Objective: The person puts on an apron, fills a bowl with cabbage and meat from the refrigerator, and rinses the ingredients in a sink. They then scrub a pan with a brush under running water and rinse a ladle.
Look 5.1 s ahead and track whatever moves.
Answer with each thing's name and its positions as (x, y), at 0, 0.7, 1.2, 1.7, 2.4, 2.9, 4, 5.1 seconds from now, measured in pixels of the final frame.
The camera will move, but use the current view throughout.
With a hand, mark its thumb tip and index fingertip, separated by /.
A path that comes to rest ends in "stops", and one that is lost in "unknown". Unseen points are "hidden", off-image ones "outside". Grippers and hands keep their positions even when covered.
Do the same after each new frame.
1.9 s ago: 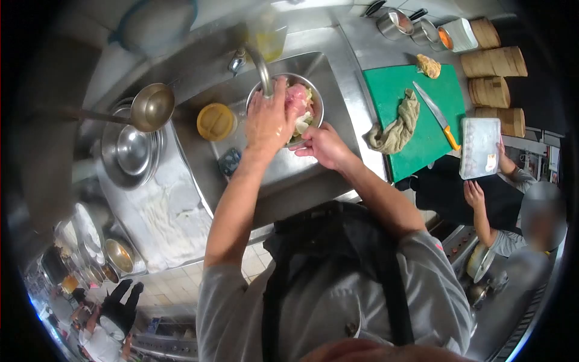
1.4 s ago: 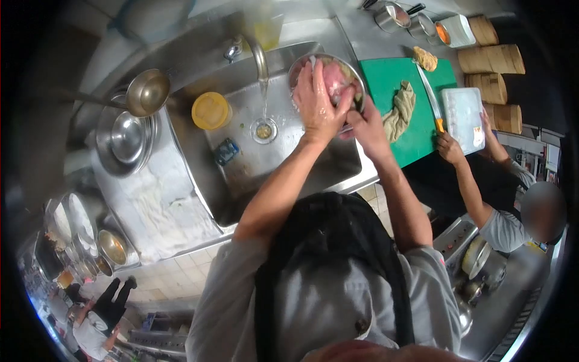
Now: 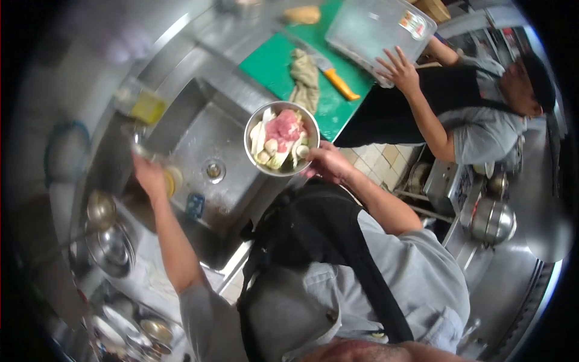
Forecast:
steel bowl of cabbage and meat: (281, 138) (284, 143) (340, 186) (353, 191) (350, 187) (360, 301) (372, 347) (372, 347)
long steel ladle with wooden grip: hidden hidden hidden hidden hidden hidden (390, 319) (384, 299)
left hand: (150, 153)/(135, 146) (192, 149)/(192, 140) (315, 183)/(319, 169) (339, 180)/(353, 179) (340, 165)/(348, 169) (379, 301)/(378, 299) (428, 309)/(426, 307) (433, 310)/(429, 309)
right hand: (305, 151)/(300, 149) (313, 159)/(307, 153) (351, 215)/(346, 208) (346, 228)/(346, 220) (316, 257)/(313, 251) (352, 326)/(350, 317) (374, 351)/(372, 349) (387, 310)/(384, 308)

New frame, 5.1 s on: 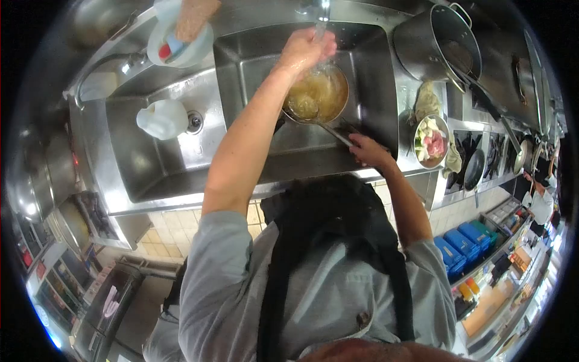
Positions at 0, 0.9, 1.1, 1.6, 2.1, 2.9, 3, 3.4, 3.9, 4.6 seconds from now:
long steel ladle with wooden grip: (334, 133) (355, 124) (351, 119) (369, 117) (469, 112) (459, 84) stops
left hand: (331, 33)/(332, 36) (351, 58)/(328, 36) (325, 54)/(312, 41) (326, 41)/(322, 36) (281, 92)/(280, 86) (206, 244)/(191, 248) (229, 262)/(217, 264) (307, 283)/(304, 280) (227, 298)/(223, 294) (126, 301)/(124, 297)
right hand: (351, 147)/(350, 136) (363, 166)/(358, 149) (375, 164)/(378, 141) (389, 181)/(384, 157) (462, 173)/(485, 156) (521, 169)/(529, 150) (514, 166)/(522, 149) (443, 195)/(441, 185) (232, 295)/(225, 289) (144, 252)/(141, 248)

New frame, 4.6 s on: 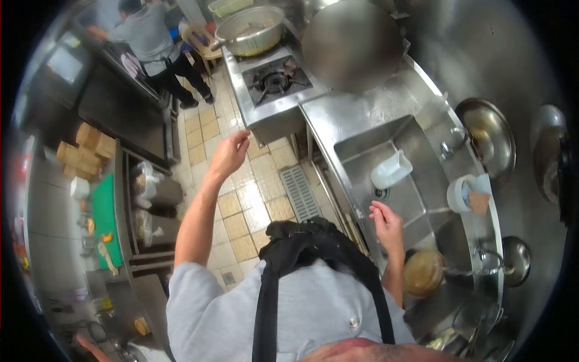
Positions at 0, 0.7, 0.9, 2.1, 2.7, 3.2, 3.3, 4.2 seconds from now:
long steel ladle with wooden grip: (231, 39) (233, 22) (233, 26) (458, 335) (455, 315) (458, 307) (456, 311) (462, 335)
left hand: (248, 137)/(248, 132) (226, 35)/(221, 35) (227, 42)/(221, 43) (388, 313)/(382, 314) (484, 280)/(486, 277) (470, 286)/(464, 281) (470, 291)/(466, 283) (448, 292)/(449, 289)
right hand: (377, 208)/(375, 201) (327, 140)/(328, 138) (323, 146)/(325, 146) (424, 311)/(452, 301) (423, 326)/(425, 327) (424, 333)/(435, 329) (424, 336)/(435, 332) (437, 353)/(443, 350)

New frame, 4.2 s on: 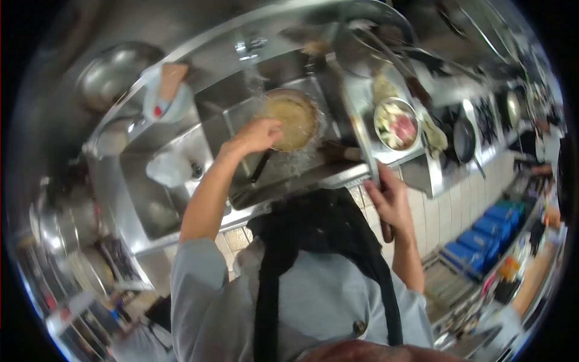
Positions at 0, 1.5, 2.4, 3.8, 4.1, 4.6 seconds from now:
frying pan with black handle: (288, 120) (288, 120) (285, 112) (244, 126) (248, 122) (249, 122)
long steel ladle with wooden grip: (356, 122) (360, 53) stops
brown scouring pad: (172, 80) (294, 90) (298, 104) (262, 125) (244, 151) (248, 129)
left hand: (279, 132)/(281, 123) (261, 88)/(263, 88) (280, 152)/(279, 156) (222, 186)/(219, 185) (227, 180)/(224, 178) (227, 180)/(224, 179)
right hand: (368, 182)/(373, 161) (270, 88)/(272, 88) (286, 116)/(291, 116) (256, 119)/(260, 116) (231, 135)/(234, 133) (241, 120)/(242, 117)

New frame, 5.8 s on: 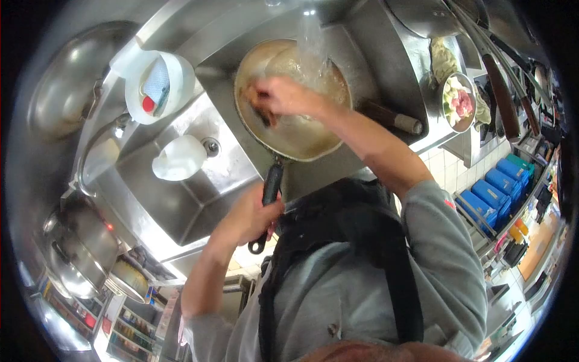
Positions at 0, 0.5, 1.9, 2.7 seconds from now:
frying pan with black handle: (293, 100) (291, 99) (286, 87) (298, 94)
brown scouring pad: (261, 104) (272, 118) (316, 140) (206, 53)
left hand: (283, 203)/(278, 199) (278, 195)/(276, 188) (246, 169)/(240, 151) (304, 151)/(304, 157)
right hand: (260, 100)/(262, 93) (272, 121)/(261, 111) (330, 139)/(329, 135) (227, 44)/(228, 34)

